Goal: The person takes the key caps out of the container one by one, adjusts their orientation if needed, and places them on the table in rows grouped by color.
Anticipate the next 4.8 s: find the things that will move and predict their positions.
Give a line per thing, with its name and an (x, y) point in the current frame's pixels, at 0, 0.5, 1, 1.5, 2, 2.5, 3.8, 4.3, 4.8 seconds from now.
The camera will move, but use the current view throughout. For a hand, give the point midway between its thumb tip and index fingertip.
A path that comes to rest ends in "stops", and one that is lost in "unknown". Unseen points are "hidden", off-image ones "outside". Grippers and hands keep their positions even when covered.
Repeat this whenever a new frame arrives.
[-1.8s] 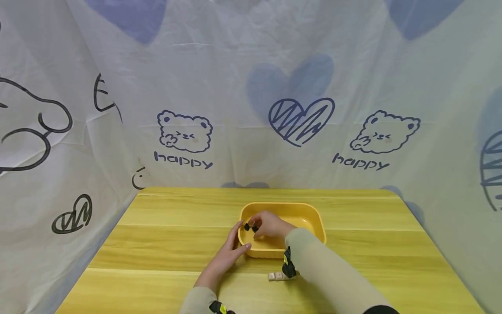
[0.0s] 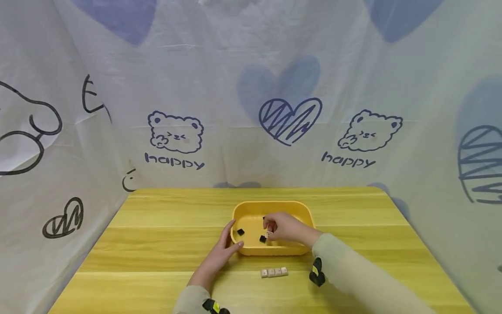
white key cap: (270, 234) (283, 237) (291, 250) (295, 267) (294, 270) stops
right hand: (264, 230) (275, 234) (285, 246) (289, 263) (288, 264) (286, 265) (287, 265) (287, 263) (275, 241)

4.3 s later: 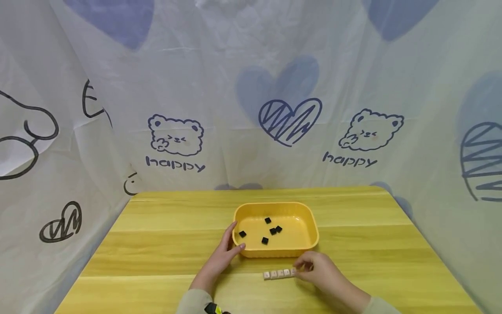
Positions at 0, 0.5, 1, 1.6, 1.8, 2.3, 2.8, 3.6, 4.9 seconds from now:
black key cap: (264, 240) (264, 240) (264, 240) (264, 240) (265, 242) (264, 244) (273, 234) (281, 241) (269, 287)
right hand: (290, 265) (277, 242) (261, 234) (259, 238) (259, 239) (260, 240) (268, 231) (275, 239) (265, 282)

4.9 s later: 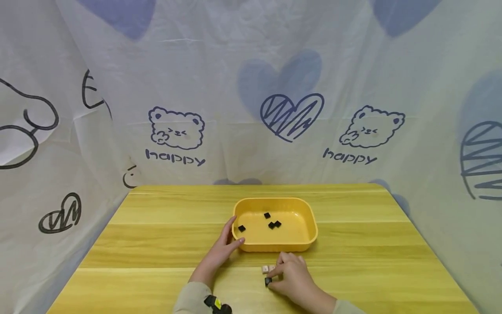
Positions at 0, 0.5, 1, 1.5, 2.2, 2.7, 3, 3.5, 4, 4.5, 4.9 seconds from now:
black key cap: (242, 228) (242, 228) (242, 228) (242, 228) (242, 228) (246, 235) (248, 238) (253, 231) (257, 232) (270, 237) (273, 237)
right hand: (264, 276) (264, 277) (264, 264) (254, 232) (241, 229) (242, 233) (245, 235) (249, 230) (253, 229) (265, 233) (270, 233)

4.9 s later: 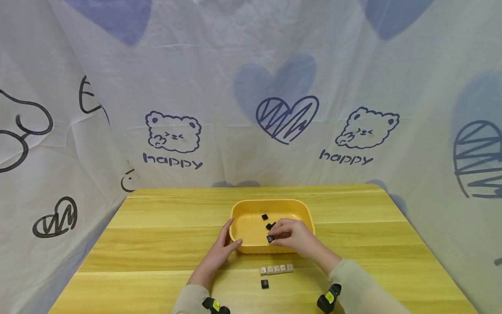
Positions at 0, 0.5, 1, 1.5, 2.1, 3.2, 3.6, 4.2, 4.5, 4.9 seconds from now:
black key cap: (271, 238) (274, 259) (275, 272) (273, 280) stops
right hand: (267, 234) (270, 254) (271, 268) (270, 276) (269, 278) (268, 237) (263, 224) stops

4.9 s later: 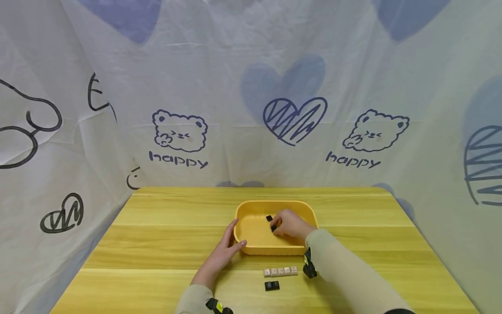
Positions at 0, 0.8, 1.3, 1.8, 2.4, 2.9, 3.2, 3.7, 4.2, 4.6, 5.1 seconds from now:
black key cap: (274, 228) (284, 229) (286, 238) (288, 256) (285, 275) (284, 282) stops
right hand: (268, 226) (277, 225) (278, 233) (283, 252) (281, 270) (280, 278) (279, 278) (278, 279) (277, 273) (281, 248) (280, 228)

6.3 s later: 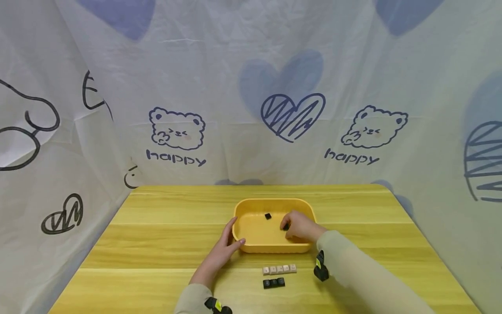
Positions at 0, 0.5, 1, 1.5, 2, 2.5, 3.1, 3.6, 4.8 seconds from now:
black key cap: (286, 228) (290, 227) (296, 228) (298, 242) (301, 255) (293, 268) (288, 280) stops
right hand: (281, 229) (285, 227) (288, 227) (290, 239) (293, 251) (289, 264) (283, 274) stops

